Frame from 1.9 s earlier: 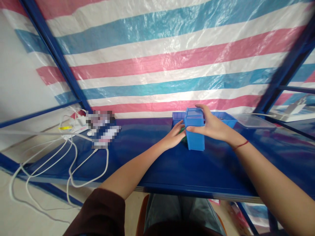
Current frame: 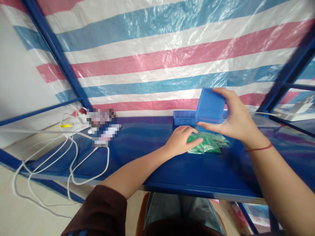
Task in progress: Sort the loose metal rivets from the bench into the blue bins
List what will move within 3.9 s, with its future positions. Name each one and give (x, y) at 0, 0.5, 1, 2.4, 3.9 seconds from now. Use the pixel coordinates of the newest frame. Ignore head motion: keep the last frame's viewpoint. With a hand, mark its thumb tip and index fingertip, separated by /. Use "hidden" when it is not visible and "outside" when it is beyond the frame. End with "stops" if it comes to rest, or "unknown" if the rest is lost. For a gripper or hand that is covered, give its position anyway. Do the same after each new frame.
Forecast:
blue plastic bin: (211, 108) (204, 105) (158, 106) (162, 118) (160, 118)
bunch of small green plastic bags: (206, 142) (206, 142) (206, 142) (202, 145) (195, 143)
left hand: (202, 141)/(198, 132) (190, 122)/(189, 115) (151, 113)/(154, 110) (160, 118)/(161, 113) (196, 138)/(192, 133)
right hand: (199, 125)/(212, 89) (199, 119)/(227, 80) (193, 143)/(189, 127) (200, 156)/(190, 128) (199, 150)/(195, 134)

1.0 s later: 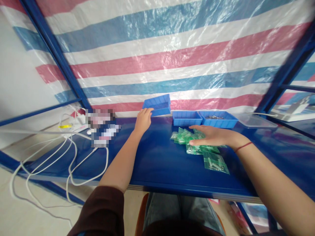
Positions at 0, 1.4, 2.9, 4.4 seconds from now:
blue plastic bin: (157, 106) (161, 118) stops
bunch of small green plastic bags: (202, 147) (201, 145) (193, 143) (187, 140)
left hand: (151, 113)/(154, 110) (159, 119)/(160, 114) (195, 138)/(191, 133) (192, 140)/(191, 129)
right hand: (192, 143)/(188, 128) (199, 156)/(190, 128) (198, 150)/(194, 134) (191, 134)/(187, 130)

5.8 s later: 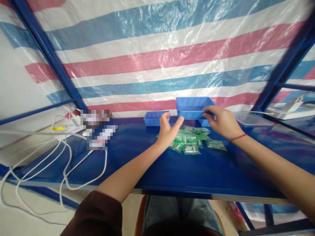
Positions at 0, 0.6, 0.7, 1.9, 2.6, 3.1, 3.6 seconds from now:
blue plastic bin: (195, 108) (214, 110) (218, 113) (194, 123) (187, 106) (183, 118) (185, 117)
left hand: (181, 117)/(170, 112) (185, 108)/(189, 110) (190, 123)/(188, 118) (190, 139)/(192, 134) (166, 122)/(167, 117) (160, 120)/(162, 118) (166, 120)/(168, 117)
right hand: (204, 113)/(199, 111) (216, 114)/(210, 105) (221, 116)/(221, 102) (194, 127)/(182, 105) (186, 110)/(199, 94) (187, 120)/(188, 117) (191, 120)/(191, 109)

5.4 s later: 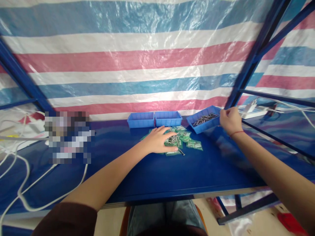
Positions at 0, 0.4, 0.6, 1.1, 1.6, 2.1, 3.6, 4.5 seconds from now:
blue plastic bin: (205, 119) (200, 122) (197, 123) (177, 119) (179, 116) (187, 116) hidden (195, 117)
bunch of metal rivets: (204, 119) (192, 130) (189, 131) (173, 135) (174, 136) (177, 141) stops
left hand: (177, 150)/(177, 134) (178, 150)/(177, 132) (178, 150)/(177, 129) (177, 149)/(173, 122) (179, 145)/(176, 130) (183, 176)/(182, 178) (145, 132)/(146, 133) (157, 122)/(158, 120)
right hand: (223, 111)/(223, 111) (206, 113)/(207, 108) (198, 110)/(199, 107) (175, 110)/(174, 108) (179, 111)/(177, 108) (187, 111)/(182, 107) unknown

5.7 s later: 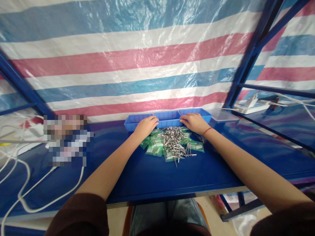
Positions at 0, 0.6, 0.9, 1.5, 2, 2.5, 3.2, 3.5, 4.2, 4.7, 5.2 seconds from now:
bunch of small green plastic bags: (166, 144) (166, 144) (166, 144) (166, 144) (161, 146) (155, 150) stops
small clear bag of metal parts: hidden hidden hidden hidden hidden hidden (164, 126) (163, 128) (164, 125) (144, 107) (139, 120)
left hand: (157, 123)/(159, 122) (157, 126)/(151, 123) (142, 127)/(142, 128) (144, 136)/(146, 136) (166, 157)/(163, 136) (159, 142)/(161, 139) (162, 128)/(163, 128) (161, 124)/(163, 121) (160, 131)/(164, 121) (144, 110)/(140, 103) (155, 129)/(158, 131)
right hand: (181, 121)/(180, 119) (183, 122)/(182, 115) (198, 125)/(194, 124) (198, 134)/(194, 134) (169, 151)/(165, 136) (172, 132)/(170, 129) (164, 129)/(164, 128) (170, 128)/(164, 127) (166, 126)/(169, 124) (172, 121)/(175, 114) (157, 141)/(160, 141)

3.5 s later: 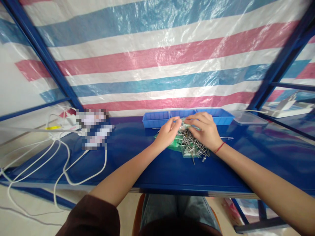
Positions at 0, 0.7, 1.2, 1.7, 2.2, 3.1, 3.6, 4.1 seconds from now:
small clear bag of metal parts: (184, 125) (186, 121) (163, 104) (158, 116) (158, 116) (158, 116) (158, 116) hidden
small greenish bag of metal parts: hidden hidden hidden hidden (177, 123) (173, 117) (179, 115) (161, 116)
left hand: (179, 121)/(181, 118) (179, 127)/(183, 118) (162, 106)/(158, 100) (172, 125)/(175, 128) (180, 125)/(179, 125) (174, 117)/(176, 118) (175, 117)/(175, 111) (164, 115)/(163, 114)
right hand: (189, 125)/(183, 124) (187, 122)/(189, 121) (191, 119)/(194, 112) (174, 137)/(176, 138) (183, 118)/(181, 122) (185, 118)/(183, 114) (183, 119)/(186, 109) (172, 145)/(172, 138)

